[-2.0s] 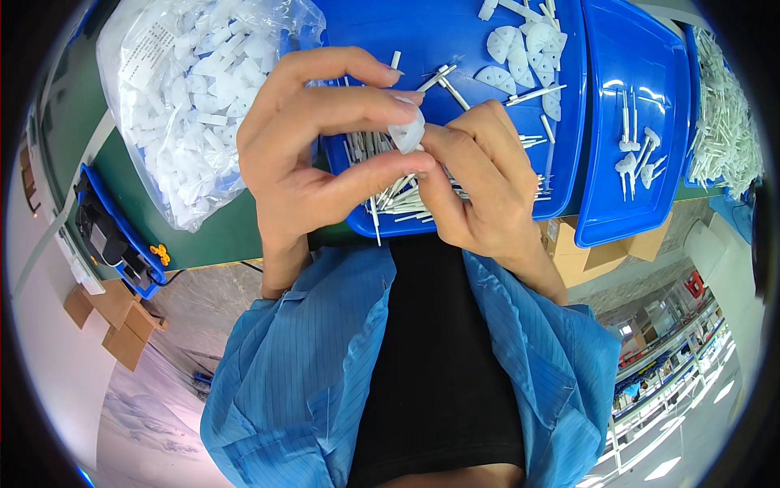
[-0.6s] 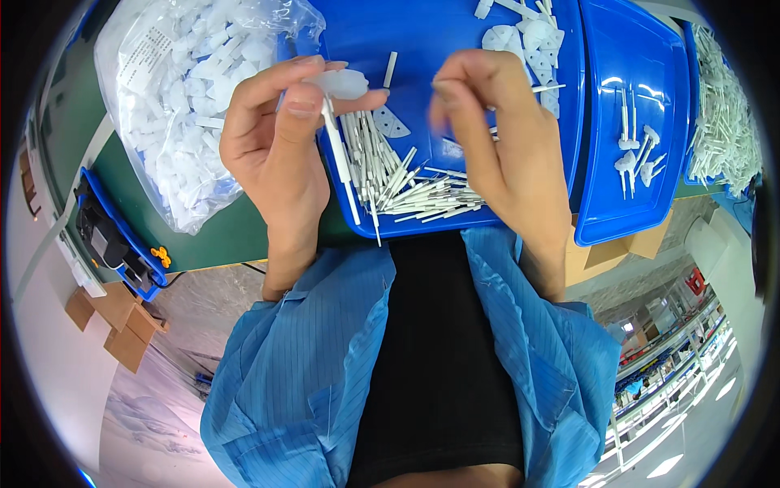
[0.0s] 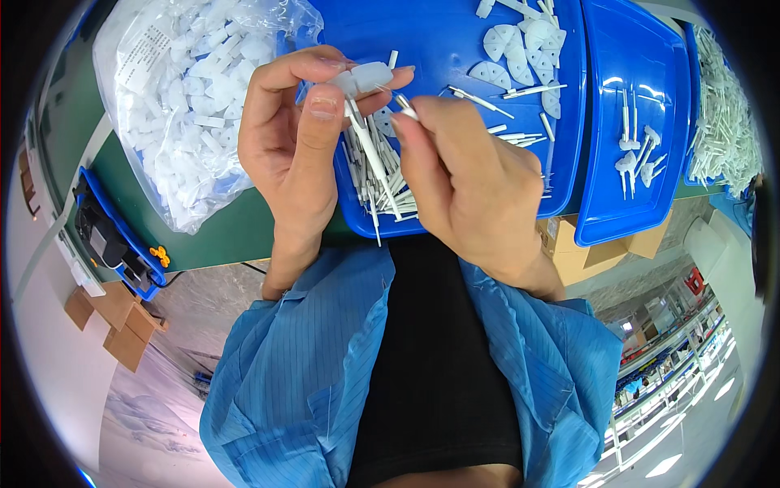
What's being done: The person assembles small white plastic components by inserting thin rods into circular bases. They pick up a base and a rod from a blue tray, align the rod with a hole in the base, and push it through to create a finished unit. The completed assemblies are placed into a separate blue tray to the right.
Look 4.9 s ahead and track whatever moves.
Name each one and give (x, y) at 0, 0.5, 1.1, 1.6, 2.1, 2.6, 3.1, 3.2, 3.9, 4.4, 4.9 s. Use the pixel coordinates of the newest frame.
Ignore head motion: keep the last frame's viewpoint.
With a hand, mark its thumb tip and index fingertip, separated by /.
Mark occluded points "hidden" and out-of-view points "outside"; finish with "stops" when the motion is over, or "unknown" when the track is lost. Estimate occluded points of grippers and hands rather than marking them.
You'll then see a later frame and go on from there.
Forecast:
white semicircular plastic base: (362, 81) (374, 94) (403, 113) (417, 132) (411, 133) (411, 127) (437, 118) (426, 133) (433, 123) (442, 118) (456, 135)
thin white rod with metal tip: (373, 156) (384, 142) hidden hidden hidden hidden hidden hidden hidden hidden hidden
thin white rod with metal tip: (407, 109) (396, 110) (406, 130) hidden hidden hidden hidden hidden hidden hidden hidden
left hand: (323, 90)/(328, 64) (360, 116)/(341, 83) (386, 151)/(359, 105) (415, 166)/(401, 107) (424, 161)/(408, 108) (423, 164)/(389, 121) (422, 153)/(387, 152) (422, 157)/(389, 157) (436, 147)/(399, 116) (435, 134)/(436, 114) (432, 158)/(415, 146)
right hand: (391, 128)/(419, 123) (398, 133)/(399, 123) (391, 149)/(407, 132) (430, 150)/(434, 131) (429, 164)/(430, 144) (433, 157)/(425, 139) (434, 144)/(425, 144) (428, 141)/(430, 149) (463, 99)/(409, 111) (466, 96)/(420, 113) (465, 140)/(434, 134)

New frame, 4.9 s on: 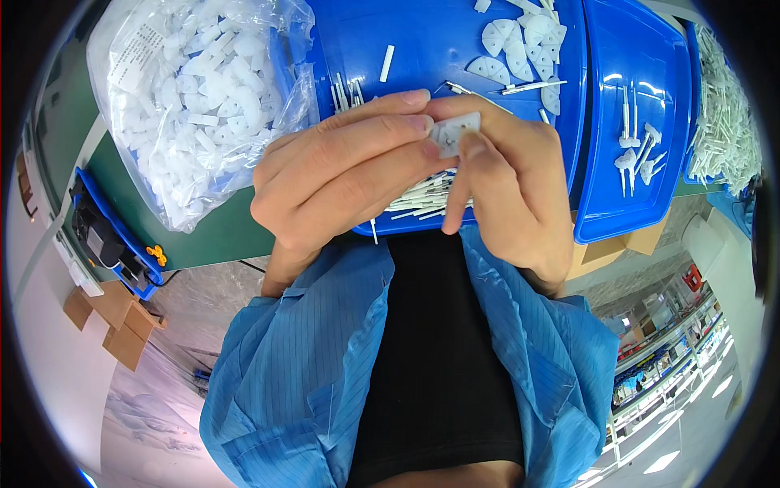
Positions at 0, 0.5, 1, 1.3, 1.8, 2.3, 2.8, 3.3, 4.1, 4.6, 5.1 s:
white semicircular plastic base: (455, 132) (403, 99) (391, 74) (396, 75) (401, 100) (410, 118) (416, 145) (688, 143) (647, 140) stops
white semicircular plastic base: hidden hidden (397, 120) (397, 120) (397, 120) (397, 120) (397, 120) (397, 120) (386, 78) (429, 98) (384, 76)
thin white rod with metal tip: hidden (398, 162) (367, 157) (392, 152) (394, 163) (397, 173) hidden hidden hidden hidden hidden
thin white rod with metal tip: hidden (400, 168) (385, 151) (414, 148) (420, 150) (401, 177) hidden hidden hidden hidden hidden
thin white rod with metal tip: (534, 85) (517, 95) (431, 106) (428, 104) (429, 110) (426, 127) hidden hidden hidden hidden hidden
thin white rod with metal tip: hidden hidden hidden hidden hidden hidden hidden hidden (448, 136) (473, 112) (428, 121)
left hand: (430, 155)/(413, 143) (376, 125)/(359, 82) (354, 91)/(347, 50) (365, 102)/(353, 68) (398, 131)/(373, 94) (399, 140)/(382, 103) (422, 179)/(398, 135) (385, 144)/(381, 100) (369, 103)/(357, 57) (393, 121)/(372, 79) (369, 103)/(359, 58)
right hand: (464, 136)/(432, 130) (528, 106)/(528, 93) (425, 124)/(441, 102) (416, 127)/(436, 116) (417, 133)/(426, 123) (404, 144)/(418, 135) (422, 163)/(430, 127) (710, 163)/(682, 141) (441, 150)/(468, 122) (429, 136)/(430, 97) (417, 143)/(415, 106)

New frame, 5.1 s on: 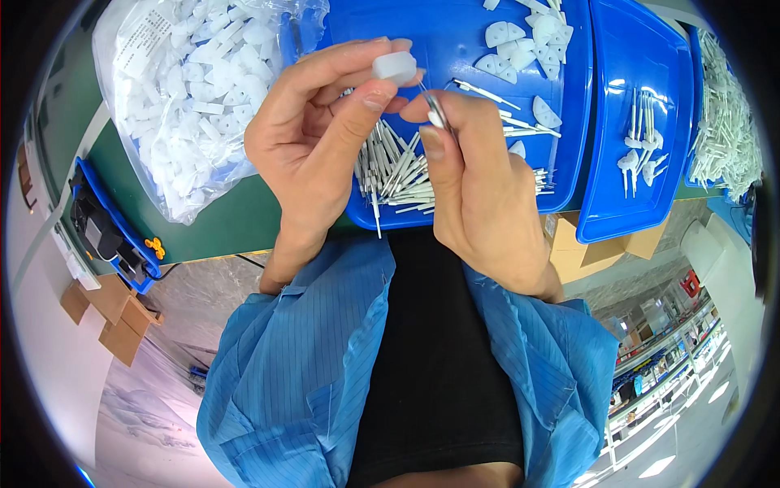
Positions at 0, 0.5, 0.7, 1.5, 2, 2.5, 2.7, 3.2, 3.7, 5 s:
white semicircular plastic base: (395, 67) (415, 87) (403, 97) (431, 126) (442, 123) (419, 101) (390, 85) (393, 71) (402, 80) (447, 121)
thin white rod with metal tip: (436, 113) (432, 111) (418, 114) hidden hidden hidden (393, 144) (401, 146) (403, 150) hidden
thin white rod with metal tip: hidden hidden hidden hidden hidden (480, 121) (483, 100) (430, 98) (425, 111) hidden
left hand: (379, 93)/(370, 48) (393, 112)/(373, 80) (394, 119)/(373, 86) (427, 155)/(406, 94) (438, 162)/(437, 155) (412, 156)/(394, 124) (379, 109)/(372, 69) (361, 88)/(364, 55) (376, 100)/(374, 64) (424, 157)/(417, 119)
right hand: (425, 136)/(424, 98) (422, 132)/(427, 119) (418, 136)/(411, 130) (431, 149)/(429, 120) (454, 118)/(430, 140) (499, 133)/(498, 112) (492, 120)/(490, 98) (419, 120)/(428, 101) (417, 138)/(429, 128) (441, 136)/(437, 123)

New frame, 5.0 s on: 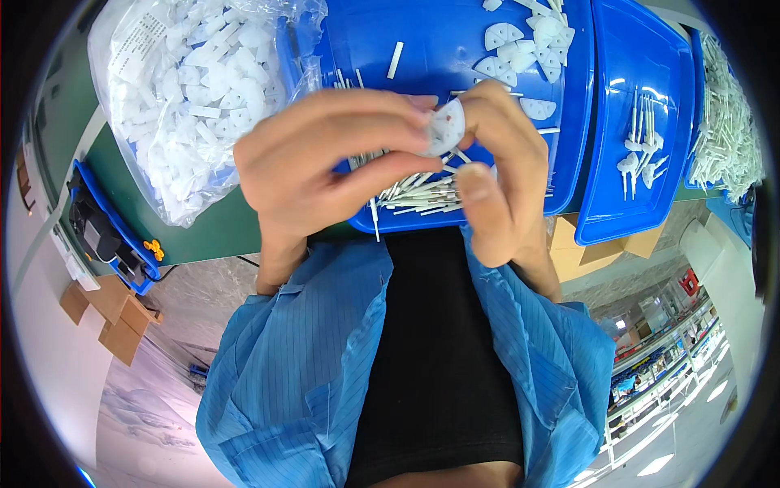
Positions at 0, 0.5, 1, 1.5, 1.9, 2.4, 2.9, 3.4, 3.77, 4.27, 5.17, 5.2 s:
white semicircular plastic base: (445, 127) (387, 99) (386, 75) (409, 103) (393, 144) (405, 177) (400, 164) (412, 147) (442, 137) (426, 126) (441, 119) (440, 118)
thin white rod with metal tip: hidden (382, 180) (379, 165) (398, 173) (393, 214) hidden hidden hidden hidden hidden hidden hidden
thin white rod with metal tip: hidden (403, 177) (395, 155) (416, 166) (399, 223) hidden hidden hidden hidden hidden hidden hidden
thin white rod with metal tip: hidden hidden (424, 104) (440, 118) (423, 150) hidden hidden hidden hidden hidden hidden hidden
left hand: (421, 163)/(414, 126) (354, 126)/(352, 73) (347, 100)/(354, 58) (381, 128)/(376, 84) (395, 190)/(368, 124) (433, 206)/(402, 128) (433, 196)/(414, 127) (433, 179)/(398, 116) (425, 164)/(405, 146) (425, 143)/(406, 92) (430, 150)/(402, 102) (430, 150)/(399, 103)
right hand: (439, 142)/(434, 129) (448, 147)/(438, 118) (419, 123)/(429, 115) (422, 138)/(430, 124) (399, 184)/(403, 164) (404, 194)/(417, 161) (416, 167)/(415, 138) (419, 168)/(420, 139) (455, 141)/(424, 106) (437, 156)/(420, 105) (455, 131)/(445, 103) (454, 130)/(444, 102)

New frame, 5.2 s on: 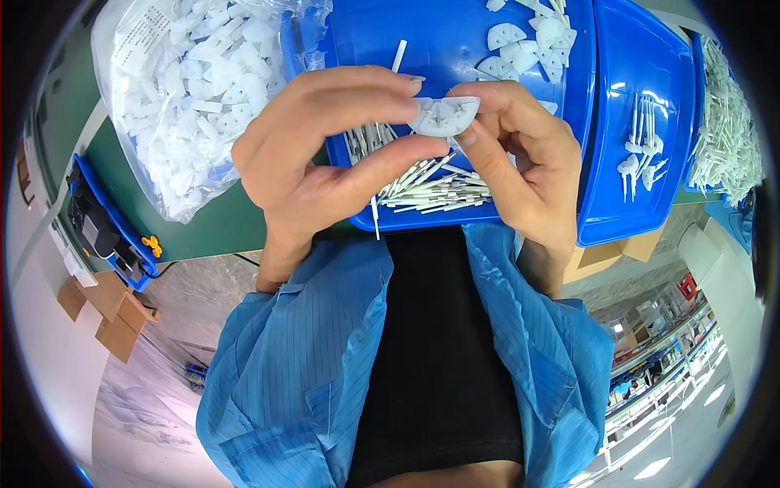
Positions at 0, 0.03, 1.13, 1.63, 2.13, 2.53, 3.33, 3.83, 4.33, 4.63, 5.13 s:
white semicircular plastic base: (444, 116) (443, 116) (435, 120) (419, 120) (427, 118) (500, 123) hidden hidden hidden hidden hidden
thin white rod with metal tip: hidden hidden hidden hidden hidden hidden (418, 140) (578, 140) (586, 123) (581, 116) (591, 124)
left hand: (432, 147)/(406, 98) (433, 147)/(403, 99) (428, 154)/(429, 131) (411, 135)/(416, 129) (411, 120)/(415, 115) (438, 164)/(449, 157) (348, 112)/(311, 48) (486, 87)/(477, 51) (480, 88)/(489, 68) (512, 96)/(539, 71) (515, 104)/(538, 84)
right hand: (458, 129)/(448, 101) (457, 128)/(447, 99) (447, 141)/(435, 113) (453, 95)/(420, 80) (457, 111)/(434, 86) (568, 111)/(542, 89) (418, 147)/(432, 130) (565, 141)/(584, 130) (570, 125)/(595, 114) (570, 120)/(591, 108) (579, 125)/(594, 113)

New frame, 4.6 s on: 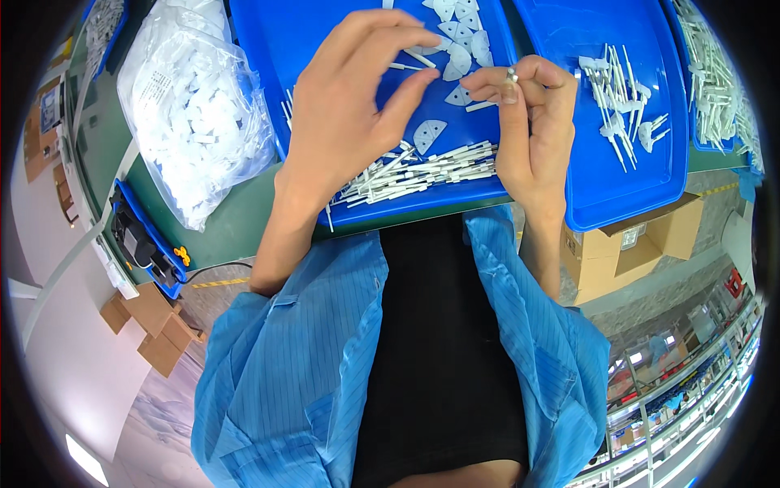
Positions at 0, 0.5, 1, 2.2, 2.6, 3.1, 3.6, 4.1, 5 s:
white semicircular plastic base: hidden hidden (447, 50) (323, 70) (323, 86) (309, 96) (320, 120) (332, 113) (337, 101)
thin white rod with metal tip: (512, 77) (525, 81) (521, 82) (346, 82) (344, 95) (327, 104) (332, 131) hidden hidden
left hand: (424, 79)/(432, 45) (444, 87)/(456, 60) (457, 81)/(462, 59) (323, 94)/(301, 67) (323, 110)/(298, 81) (311, 120)/(283, 92) (311, 127)/(290, 123) (345, 146)/(299, 112) (345, 125)/(311, 108)
right hand: (502, 85)/(520, 65) (511, 86)/(525, 69) (516, 88)/(530, 70) (337, 101)/(342, 91) (340, 108)/(341, 103) (318, 116)/(327, 130) (302, 149)/(329, 139) (348, 147)/(340, 118) (335, 107)/(337, 103)

